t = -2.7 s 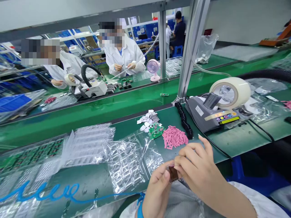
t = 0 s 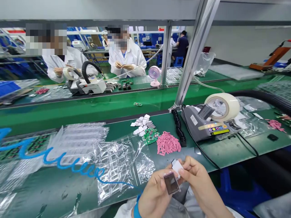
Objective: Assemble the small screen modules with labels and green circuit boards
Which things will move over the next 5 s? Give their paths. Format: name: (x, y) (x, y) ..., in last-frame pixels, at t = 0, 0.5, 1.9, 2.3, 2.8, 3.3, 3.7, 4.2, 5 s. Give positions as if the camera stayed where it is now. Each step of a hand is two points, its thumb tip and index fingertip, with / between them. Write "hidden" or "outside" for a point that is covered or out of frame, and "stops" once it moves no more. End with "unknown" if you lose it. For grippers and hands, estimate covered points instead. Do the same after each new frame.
small screen module in clear frame: (171, 183) (175, 180) (175, 175) (179, 178) (180, 182) (179, 182) (177, 181) (193, 187) (192, 172)
white backing label: (177, 168) (177, 164) (187, 174) (196, 158) (182, 179) (180, 181) (178, 181) (193, 187) hidden
left hand: (165, 181)/(177, 177) (170, 177)/(180, 175) (169, 168)/(184, 167) (171, 168)/(186, 177) (178, 172)/(190, 186) (175, 174)/(185, 182) (178, 174)/(184, 185) (188, 172)/(204, 181) (189, 169)/(192, 175)
right hand: (177, 169)/(185, 174) (179, 166)/(172, 160) (192, 169)/(180, 165) (200, 159)/(194, 150) (187, 185)/(181, 185) (183, 197)/(180, 190) (180, 195)/(175, 189) (205, 187)/(186, 176) (220, 134)/(215, 136)

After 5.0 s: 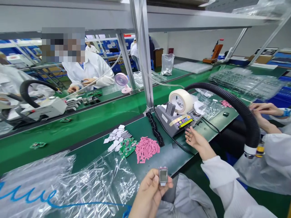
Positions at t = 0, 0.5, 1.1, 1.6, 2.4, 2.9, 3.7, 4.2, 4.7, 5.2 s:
small screen module in clear frame: (163, 176) (160, 178) (155, 188) (112, 196) (118, 216) (132, 199) hidden hidden hidden hidden
green circuit board: hidden hidden hidden (108, 158) hidden hidden (104, 129) (88, 122) (57, 140) (57, 140)
left hand: (160, 174)/(163, 180) (155, 177)/(159, 186) (150, 189)/(151, 196) (107, 201)/(110, 200) (134, 213)/(102, 181) (145, 211)/(128, 164) (115, 129)/(115, 128) (93, 122)/(89, 123) (102, 166)/(100, 161) (104, 186)/(93, 177)
right hand: (189, 126)/(186, 129) (170, 181)/(175, 186) (148, 203)/(153, 185) (130, 149)/(131, 144) (130, 214)/(124, 208) (142, 191)/(138, 197) unknown

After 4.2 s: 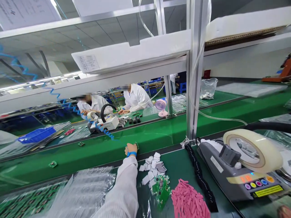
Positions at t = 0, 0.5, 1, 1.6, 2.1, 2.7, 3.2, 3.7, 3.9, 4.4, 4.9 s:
green circuit board: (137, 146) (121, 168) stops
clear plastic screen frame: hidden hidden (134, 199) outside outside hidden hidden hidden hidden hidden hidden
left hand: (136, 141)/(133, 141) (139, 199)/(138, 191) outside/(129, 208) outside outside outside unknown

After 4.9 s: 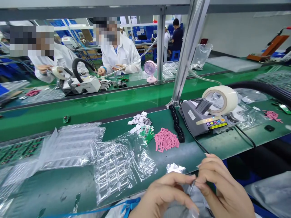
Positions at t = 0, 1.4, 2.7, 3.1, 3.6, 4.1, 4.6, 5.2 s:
clear plastic screen frame: (190, 212) (158, 174) (175, 200) outside outside (185, 202) (190, 208) (167, 177)
dark LCD glass panel: (191, 187) (171, 166) (194, 187) (196, 188) (198, 189) (188, 176) (188, 177) (178, 165)
left hand: outside/(199, 213) (152, 170)/(166, 168) (167, 194)/(188, 197) outside outside (179, 209)/(189, 191) outside/(198, 199) (159, 176)/(174, 172)
right hand: (198, 179)/(200, 189) (183, 174)/(187, 184) (216, 210)/(195, 175) (199, 178)/(204, 185) (202, 180)/(205, 189) (200, 189)/(205, 201) (197, 174)/(187, 168) (200, 188)/(200, 196)

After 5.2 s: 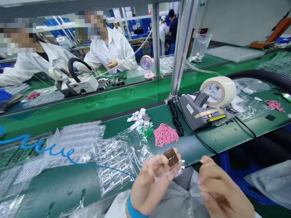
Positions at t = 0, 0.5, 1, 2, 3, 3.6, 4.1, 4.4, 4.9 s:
clear plastic screen frame: (161, 169) (165, 163) (167, 166) (171, 169) (146, 154) (163, 168) (164, 174) (154, 172) (135, 169)
dark LCD glass panel: (171, 157) (179, 161) (188, 168) (172, 167) (145, 153) (163, 168) (164, 174) (154, 172) (134, 169)
pink connector strip: hidden hidden hidden hidden (167, 141) (169, 162) (158, 164) (153, 165) (133, 163)
left hand: (153, 168)/(167, 164) (158, 157)/(174, 160) (166, 172)/(166, 156) (173, 176)/(168, 163) (142, 151)/(150, 148) (158, 164)/(168, 159) (161, 169)/(170, 172) (150, 167)/(160, 165) (129, 165)/(138, 162)
right hand: (195, 178)/(194, 185) (187, 167)/(182, 151) (191, 177)/(190, 165) (169, 175)/(181, 168) (165, 144)/(167, 144) (173, 158)/(174, 165) (166, 162)/(168, 168) (154, 140)/(155, 144) (144, 119)/(145, 115)

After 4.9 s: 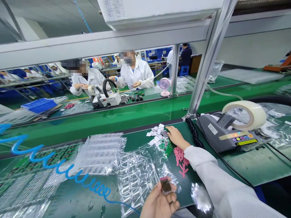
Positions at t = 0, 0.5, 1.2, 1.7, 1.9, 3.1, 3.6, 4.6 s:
clear plastic screen frame: (166, 186) (170, 186) (208, 194) (212, 192) (212, 193) (188, 173) (209, 183) (213, 191)
dark LCD glass panel: (166, 187) (170, 186) (208, 195) (212, 192) (212, 194) (188, 174) (209, 183) (213, 192)
pink connector strip: (164, 179) (167, 178) (204, 184) (208, 182) (208, 183) (186, 168) (205, 174) (210, 181)
white backing label: hidden (169, 138) (215, 188) (222, 189) (223, 189) (199, 171) (219, 182) (225, 171)
left hand: (161, 181)/(168, 180) (164, 183)/(172, 179) (201, 193)/(208, 190) (206, 188)/(217, 186) (206, 190)/(217, 187) (184, 171)/(194, 168) (203, 180)/(213, 176) (205, 184)/(222, 190)
right hand: (165, 134)/(165, 130) (167, 136)/(167, 134) (208, 177)/(205, 179) (226, 206)/(212, 180) (238, 204)/(215, 178) (215, 189)/(217, 195) (225, 179)/(206, 175) (232, 173)/(219, 164)

